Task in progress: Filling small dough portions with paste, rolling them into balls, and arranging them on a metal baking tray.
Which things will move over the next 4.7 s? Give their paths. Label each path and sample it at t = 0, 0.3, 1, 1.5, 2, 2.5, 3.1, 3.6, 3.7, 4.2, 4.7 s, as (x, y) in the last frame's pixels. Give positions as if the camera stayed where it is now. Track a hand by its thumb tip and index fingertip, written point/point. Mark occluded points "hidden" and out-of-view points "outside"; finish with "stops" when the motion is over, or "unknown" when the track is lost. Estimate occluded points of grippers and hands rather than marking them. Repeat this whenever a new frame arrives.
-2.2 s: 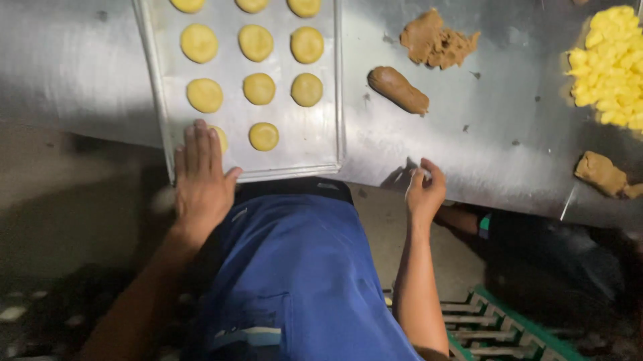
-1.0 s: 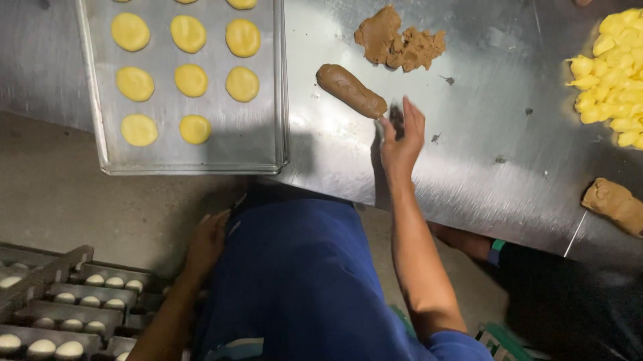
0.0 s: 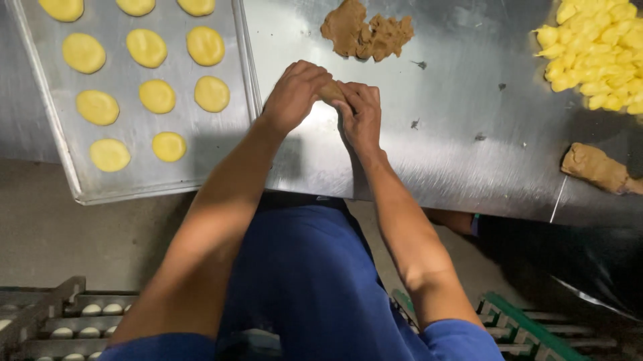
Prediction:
brown paste log: (331, 91) (355, 136) (356, 143) (351, 155) (343, 171) (348, 168) (347, 161) (333, 155) (332, 158) (340, 159) (349, 154)
left hand: (322, 98)/(333, 78) (341, 142)/(351, 125) (365, 142)/(359, 110) (357, 154)/(361, 123) (344, 188)/(357, 160) (346, 173)/(357, 163) (339, 178)/(357, 153) (311, 154)/(321, 140) (310, 159)/(323, 140) (302, 155)/(309, 135) (371, 162)/(366, 127)
right hand: (337, 101)/(342, 83) (361, 149)/(363, 132) (369, 135)/(381, 114) (365, 153)/(374, 132) (364, 184)/(373, 160) (372, 186)/(372, 167) (357, 177)/(362, 159) (359, 175)/(359, 158) (358, 178)/(360, 158) (377, 181)/(379, 157) (376, 160)/(389, 138)

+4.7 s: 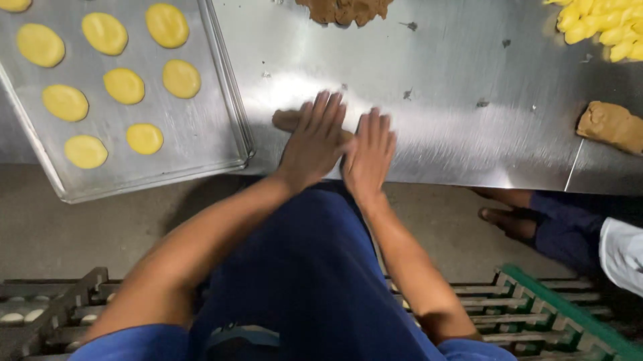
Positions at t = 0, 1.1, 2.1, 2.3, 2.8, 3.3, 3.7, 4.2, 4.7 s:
brown paste log: (330, 131) (339, 104) (347, 82) (345, 75) stops
yellow dough portion: hidden hidden hidden hidden hidden hidden hidden (508, 44) (489, 51)
handful of yellow dough pieces: hidden hidden hidden hidden hidden hidden outside (430, 57) (419, 55)
left hand: (351, 139)/(341, 100) (377, 99)/(383, 63) (311, 133)/(314, 130) (318, 60)/(320, 59) (296, 138)/(300, 127) (274, 224)/(272, 214) (269, 198)/(270, 187) (266, 177)/(270, 166) (280, 176)/(284, 165)
right hand: (357, 136)/(371, 111) (384, 97)/(397, 76) (412, 156)/(417, 142) (428, 151)/(434, 138) (563, 68)/(584, 60) (561, 29)/(585, 11) outside (460, 57)/(476, 29) (483, 54)/(499, 49)

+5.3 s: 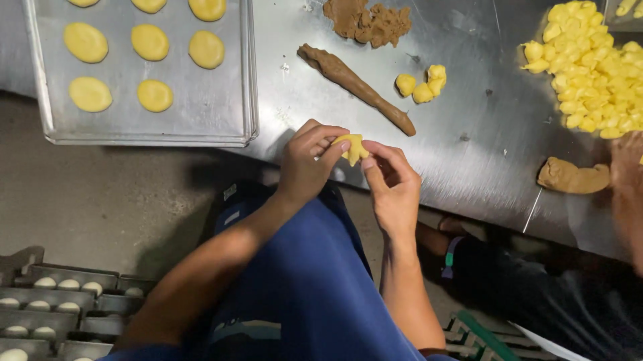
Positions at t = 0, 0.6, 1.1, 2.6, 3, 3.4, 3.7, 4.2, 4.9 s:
yellow dough portion: (351, 148) (358, 155) (356, 166) (272, 118) (282, 129) (303, 142) (313, 142) (313, 140) (302, 132)
left hand: (347, 145)/(348, 136) (358, 156)/(364, 131) (357, 159)/(362, 151) (280, 127)/(292, 108) (276, 127)/(297, 111) (290, 139)/(297, 110) (304, 146)/(309, 127) (302, 134)/(303, 130) (296, 130)/(298, 129)
right hand: (361, 161)/(367, 145) (358, 158)/(359, 149) (378, 165)/(380, 154) (270, 141)/(278, 112) (290, 136)/(301, 126) (301, 145)/(312, 132) (319, 141)/(326, 135) (308, 134)/(309, 127) (302, 136)/(306, 130)

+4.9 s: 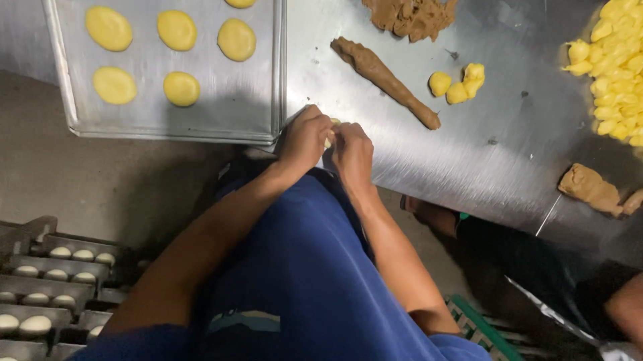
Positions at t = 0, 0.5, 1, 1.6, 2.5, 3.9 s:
yellow dough portion: (332, 132) (323, 140) (339, 136) (228, 118) hidden (234, 91)
left hand: (326, 131)/(329, 130) (315, 138)/(321, 128) (330, 145)/(324, 131) (155, 162)/(156, 157) (153, 33)/outside (141, 23)/outside
right hand: (333, 137)/(337, 131) (331, 92)/(344, 63) (363, 129)/(353, 133) (216, 100)/(223, 89) (206, 32)/outside (203, 22)/outside

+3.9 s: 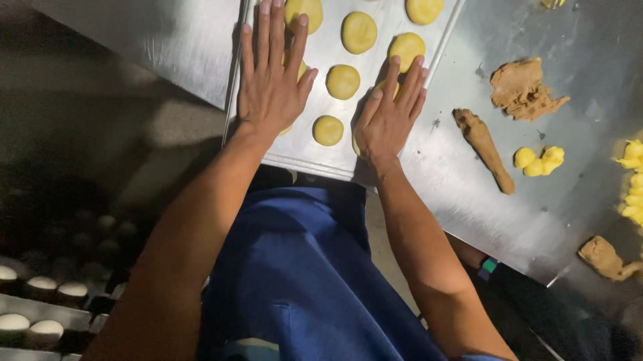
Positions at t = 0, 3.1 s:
left hand: (318, 67)/(301, 12) outside
right hand: (380, 88)/(399, 54) (405, 1)/outside

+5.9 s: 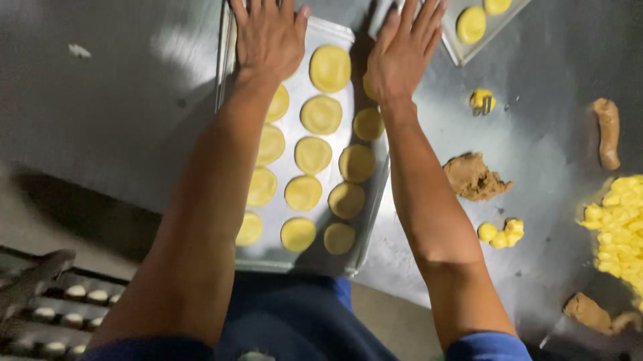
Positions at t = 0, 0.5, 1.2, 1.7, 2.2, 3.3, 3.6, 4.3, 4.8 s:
small metal dough marker: (483, 106) (483, 106) (483, 106) (483, 106) (515, 121) (339, 260) (345, 256) (316, 265) (297, 252)
left hand: (308, 11)/outside (291, 58)/(273, 14) (201, 151)/(180, 110) (152, 291)/(145, 277) (180, 309)/(173, 298) (214, 234)/(205, 212) (216, 233)/(208, 210) (213, 230)/(205, 208) (211, 232)/(201, 209)
right hand: (390, 25)/outside (388, 24)/outside (387, 68)/(409, 39) (517, 122)/(521, 113) (519, 115)/(524, 111) (336, 259)/(341, 256) (346, 254)/(348, 256) (320, 268)/(325, 267) (293, 259)/(299, 260)

